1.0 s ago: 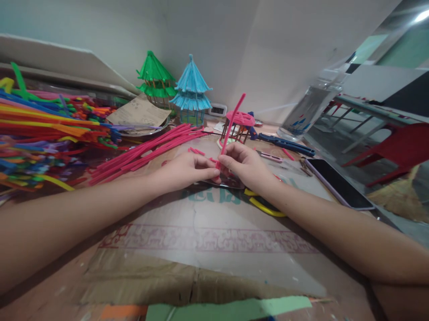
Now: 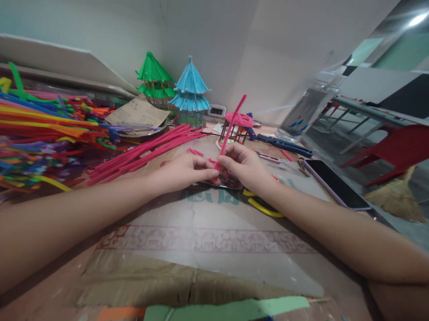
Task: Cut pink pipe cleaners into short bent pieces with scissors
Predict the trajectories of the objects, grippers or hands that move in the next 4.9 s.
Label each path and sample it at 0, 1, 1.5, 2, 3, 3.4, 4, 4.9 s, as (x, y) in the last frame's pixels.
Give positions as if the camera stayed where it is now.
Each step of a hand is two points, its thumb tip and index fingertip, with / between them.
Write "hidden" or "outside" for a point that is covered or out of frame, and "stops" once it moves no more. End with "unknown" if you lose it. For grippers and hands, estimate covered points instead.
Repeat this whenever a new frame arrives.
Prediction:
long pink pipe cleaner: (229, 131) (222, 131) (215, 125) (209, 123) (225, 130) (226, 130) (226, 133) (226, 134)
scissors with yellow and red handles: (246, 192) (246, 192) (246, 192) (247, 187) (265, 176) stops
left hand: (220, 174)/(219, 182) (221, 171)/(218, 179) (218, 164)/(216, 172) (214, 157)/(213, 166) (219, 171)/(217, 179) (219, 172)/(218, 181) (220, 173)/(218, 183) (220, 175)/(218, 185)
right hand: (215, 158)/(224, 160) (219, 154)/(222, 154) (255, 194)/(240, 183) (255, 189)/(246, 185) (256, 189)/(255, 179) (259, 193)/(258, 183) (260, 193)/(260, 185) (264, 191)/(262, 187)

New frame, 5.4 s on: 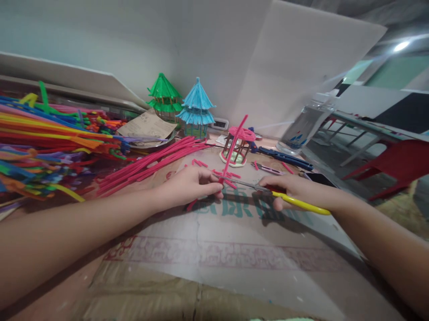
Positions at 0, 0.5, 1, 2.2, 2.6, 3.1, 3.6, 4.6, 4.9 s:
long pink pipe cleaner: (232, 148) (230, 148) (219, 154) (219, 154) (219, 154) (224, 138) (209, 128) (209, 140) (208, 139)
scissors with yellow and red handles: (269, 192) (269, 192) (268, 191) (249, 206) (249, 214) stops
short pink pipe cleaner piece: (190, 206) (190, 206) (190, 206) (190, 206) (190, 206) (190, 206) (190, 206) (190, 206) (194, 197)
left hand: (224, 187)/(222, 197) (225, 186)/(222, 195) (225, 185)/(222, 194) (208, 161)/(209, 158) (211, 161)/(211, 164) (212, 160)/(211, 162) (212, 158)/(209, 160) (210, 157)/(208, 157) (208, 156)/(206, 157)
right hand: (269, 206)/(265, 199) (265, 206)/(264, 199) (262, 205)/(266, 198) (251, 198)/(242, 189) (222, 170)/(215, 149) (215, 158)/(207, 146) (227, 156)/(220, 154) (205, 212)/(196, 204) (192, 222)/(182, 197)

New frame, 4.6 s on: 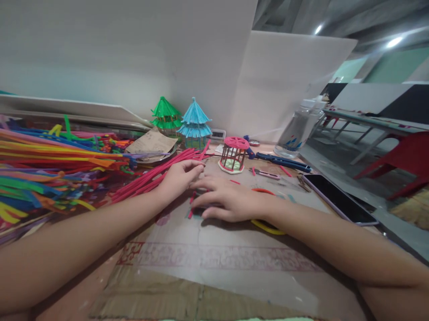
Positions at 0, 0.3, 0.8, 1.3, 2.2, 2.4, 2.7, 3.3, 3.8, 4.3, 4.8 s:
long pink pipe cleaner: (204, 152) (204, 150) (204, 150) (204, 151) (229, 149) (222, 151) (220, 156) (214, 154) (213, 156) (217, 156) (217, 158)
short pink pipe cleaner piece: (190, 213) (194, 204) (198, 192) hidden hidden hidden hidden hidden hidden hidden hidden
left hand: (207, 167)/(205, 167) (205, 166)/(204, 166) (205, 166)/(204, 166) (205, 166)/(204, 165) (214, 177)/(215, 177) (213, 175)/(214, 173) (211, 174)/(211, 176) (212, 176)/(212, 177) (213, 181)/(214, 184) (214, 180)/(215, 184) (215, 182)/(217, 185)
right hand: (203, 217)/(195, 210) (193, 227)/(184, 205) (201, 208)/(206, 192) (199, 232)/(192, 210) (217, 165)/(218, 168) (214, 169)/(215, 173) (212, 173)/(215, 175) stops

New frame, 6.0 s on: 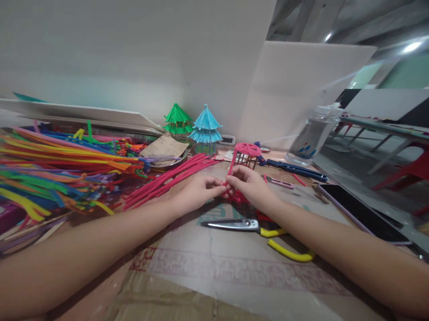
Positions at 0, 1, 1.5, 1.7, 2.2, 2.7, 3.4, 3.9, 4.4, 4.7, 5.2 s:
long pink pipe cleaner: (232, 166) (224, 160) (225, 160) (222, 160) (231, 167) (233, 164) (229, 164) (228, 163) (227, 162) (229, 162) (235, 168)
scissors with yellow and red handles: (259, 228) (259, 228) (259, 228) (259, 228) (259, 228) (259, 228) (259, 228) (261, 228) (272, 219) (285, 193) (276, 206)
left hand: (229, 188)/(230, 193) (224, 184)/(224, 187) (224, 185)/(221, 190) (225, 182)/(223, 186) (226, 188)/(227, 192) (227, 185)/(230, 189) (228, 187)/(228, 190) (226, 188)/(225, 190) (227, 186)/(226, 189) (227, 187)/(227, 189) (231, 192)/(231, 198)
right hand: (224, 178)/(230, 178) (220, 195)/(214, 180) (220, 194)/(218, 180) (222, 183)/(226, 168) (221, 182)/(228, 187) (225, 179)/(229, 184) (248, 205)/(242, 193) (278, 233)/(250, 221) (272, 217)/(264, 208) (277, 203)/(264, 184) (271, 219)/(265, 202)

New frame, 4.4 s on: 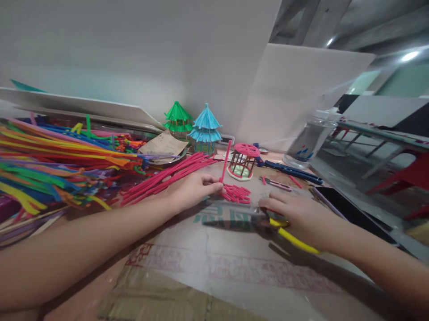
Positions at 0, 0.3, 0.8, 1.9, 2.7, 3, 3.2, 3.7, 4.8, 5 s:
long pink pipe cleaner: (226, 161) (228, 161) (234, 167) (237, 168) (237, 166) (236, 167) (234, 166) hidden (227, 166) (227, 166)
scissors with yellow and red handles: (268, 218) (282, 194) (273, 206) (275, 206) (275, 205) (274, 206) (274, 206) (278, 200) (255, 222) (254, 222)
left hand: (225, 185)/(225, 188) (225, 186)/(225, 188) (229, 191)/(229, 197) (231, 196)/(231, 201) (232, 195)/(232, 202) (231, 195)/(231, 202) (231, 195)/(231, 202) (223, 187)/(222, 187) (217, 178)/(219, 174) (217, 175)/(217, 170)
right hand: (269, 216)/(261, 208) (274, 204)/(262, 184) (267, 218)/(262, 202) (270, 219)/(264, 209) (271, 220)/(265, 209) (270, 220)/(266, 210) (271, 220)/(265, 211) (269, 217)/(268, 207) (262, 214)/(253, 210) (239, 182)/(234, 183)

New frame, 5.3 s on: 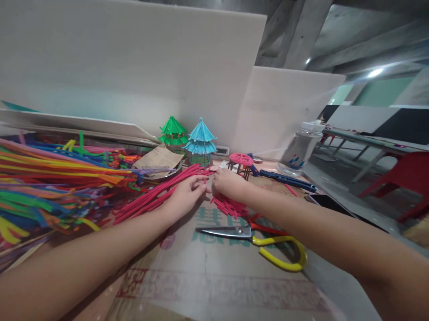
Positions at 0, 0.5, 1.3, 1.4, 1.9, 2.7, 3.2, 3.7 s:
long pink pipe cleaner: (223, 179) (225, 181) (226, 189) (225, 191) (222, 197) (233, 188) (228, 188) (231, 192)
left hand: (209, 185)/(209, 179) (218, 188)/(217, 190) (227, 200)/(227, 200) (226, 198)/(226, 198) (224, 187)/(225, 187) (229, 203)/(226, 203) (230, 207)/(228, 210) (231, 212)/(228, 219)
right hand: (216, 186)/(217, 186) (229, 199)/(226, 198) (221, 210)/(219, 216) (221, 211)/(220, 218) (221, 212)/(220, 219) (226, 199)/(231, 201) (224, 203)/(229, 202) (227, 200)/(228, 201)

